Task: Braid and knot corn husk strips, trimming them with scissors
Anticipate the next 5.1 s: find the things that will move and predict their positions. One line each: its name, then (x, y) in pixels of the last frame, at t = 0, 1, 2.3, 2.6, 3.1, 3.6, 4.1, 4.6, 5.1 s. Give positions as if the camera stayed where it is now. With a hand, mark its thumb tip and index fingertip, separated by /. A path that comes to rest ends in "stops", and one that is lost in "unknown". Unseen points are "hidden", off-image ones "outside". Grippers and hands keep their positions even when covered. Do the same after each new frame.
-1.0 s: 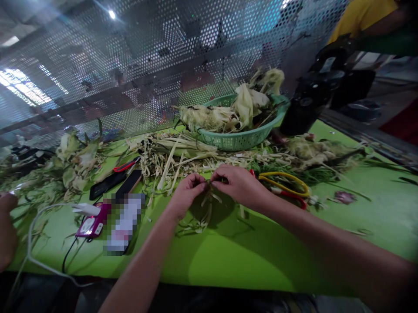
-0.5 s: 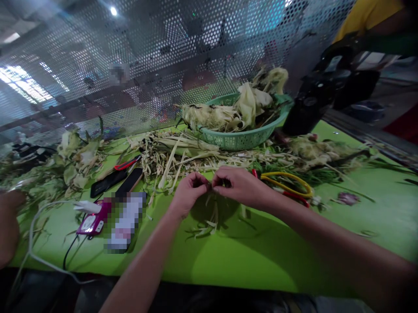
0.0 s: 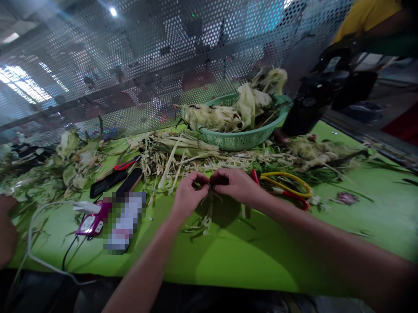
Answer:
right hand: (216, 187)/(211, 184) (212, 185)/(207, 181) (220, 182)/(218, 182) (219, 180)/(217, 178) (212, 182)/(215, 183) (212, 182)/(214, 183) (212, 181)/(214, 183) (212, 181)/(211, 184) (216, 181)/(215, 185)

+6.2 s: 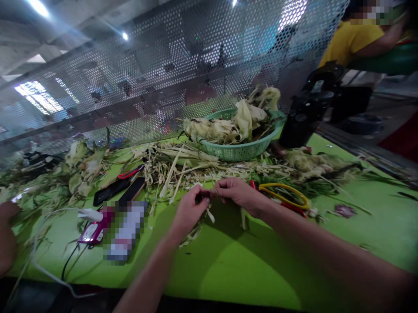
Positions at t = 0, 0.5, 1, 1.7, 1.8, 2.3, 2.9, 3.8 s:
left hand: (208, 200)/(210, 198) (205, 193)/(205, 196) (204, 191)/(204, 191) (207, 195)/(203, 190) (208, 196)/(202, 189) (203, 195)/(206, 193) (207, 192)/(206, 196) (204, 191)/(203, 193)
right hand: (209, 190)/(221, 198) (212, 189)/(215, 190) (210, 194)/(206, 190) (212, 193)/(211, 194) stops

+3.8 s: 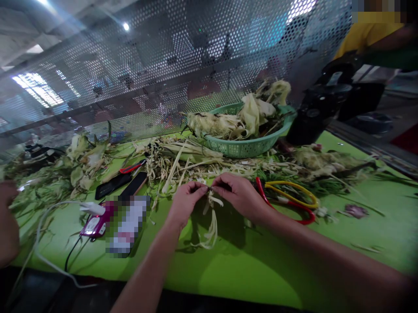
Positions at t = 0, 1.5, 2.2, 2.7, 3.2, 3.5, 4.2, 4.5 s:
braided corn husk strips: (211, 200) (207, 193) (214, 188) (213, 196) (214, 194) (215, 191) (216, 190) (201, 187)
left hand: (209, 188)/(207, 190) (199, 183)/(201, 186) (213, 191)/(211, 187) (214, 194)/(215, 190) (217, 194)/(214, 189) (220, 198)/(217, 194) (219, 198)/(217, 191) (207, 187)/(204, 186)
right hand: (214, 187)/(214, 190) (214, 186)/(209, 186) (217, 183)/(219, 183) (217, 185)/(219, 184) (215, 182)/(221, 189) (218, 179)/(223, 185) (217, 182)/(224, 188) (220, 186)/(222, 183)

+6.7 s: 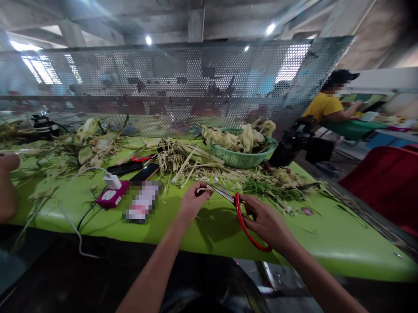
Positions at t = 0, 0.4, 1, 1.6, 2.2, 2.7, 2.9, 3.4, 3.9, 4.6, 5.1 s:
braided corn husk strips: (205, 190) (207, 189) (206, 193) (207, 194) (202, 188) (204, 194) (204, 194) (205, 195) (212, 196) (222, 202) (212, 199)
scissors with red and yellow handles: (240, 205) (240, 204) (247, 208) (243, 207) (252, 205) (245, 206) (242, 206) (242, 206) (251, 201) (273, 215) (248, 202)
left hand: (213, 190)/(209, 190) (215, 192)/(212, 191) (206, 192)/(210, 187) (207, 192)/(211, 188) (210, 189)/(207, 185) (211, 191)/(209, 188) (212, 191)/(210, 189) (211, 191)/(210, 189) (212, 190)/(213, 187) (225, 199)/(221, 196) (215, 194)/(212, 191)
right hand: (236, 213)/(234, 198) (237, 212)/(233, 202) (244, 218)/(241, 201) (241, 215)/(237, 203) (247, 215)/(242, 201) unknown

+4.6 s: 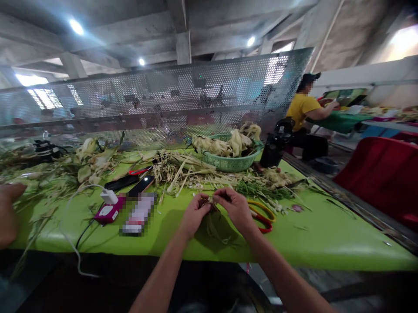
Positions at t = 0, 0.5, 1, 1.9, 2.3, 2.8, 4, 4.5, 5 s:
braided corn husk strips: (211, 207) (202, 204) (198, 203) (195, 201) (196, 202) (197, 203) (201, 198) (205, 203) (196, 197)
scissors with red and yellow handles: (257, 214) (238, 204) (234, 205) (227, 208) (223, 210) (231, 205) (216, 194) (218, 190) (227, 199)
left hand: (213, 203)/(210, 201) (203, 199)/(202, 197) (202, 199)/(200, 196) (197, 197)/(197, 197) (199, 199)/(197, 197) (197, 199)/(198, 195) (201, 198)/(202, 193) (204, 201)/(203, 200) (192, 195)/(190, 192)
right hand: (214, 196)/(215, 196) (255, 217)/(242, 205) unknown

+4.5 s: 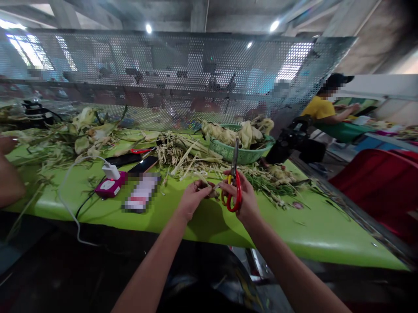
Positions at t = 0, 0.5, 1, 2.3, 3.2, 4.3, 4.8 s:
braided corn husk strips: (214, 190) (205, 183) (207, 182) (202, 177) (202, 175) (208, 176) (212, 181)
scissors with red and yellow handles: (234, 178) (244, 188) (231, 200) (236, 203) (238, 205) (239, 201) (237, 201)
left hand: (214, 188)/(211, 187) (202, 180)/(198, 177) (205, 182)/(200, 179) (204, 181)/(202, 175) (207, 184)/(198, 170) (205, 184)/(205, 181) (208, 189)/(208, 185)
right hand: (223, 181)/(226, 174) (236, 195)/(234, 185) (222, 207)/(223, 201) (230, 209)/(227, 206) (230, 209)/(229, 211) (236, 212)/(229, 205) (234, 211)/(226, 203)

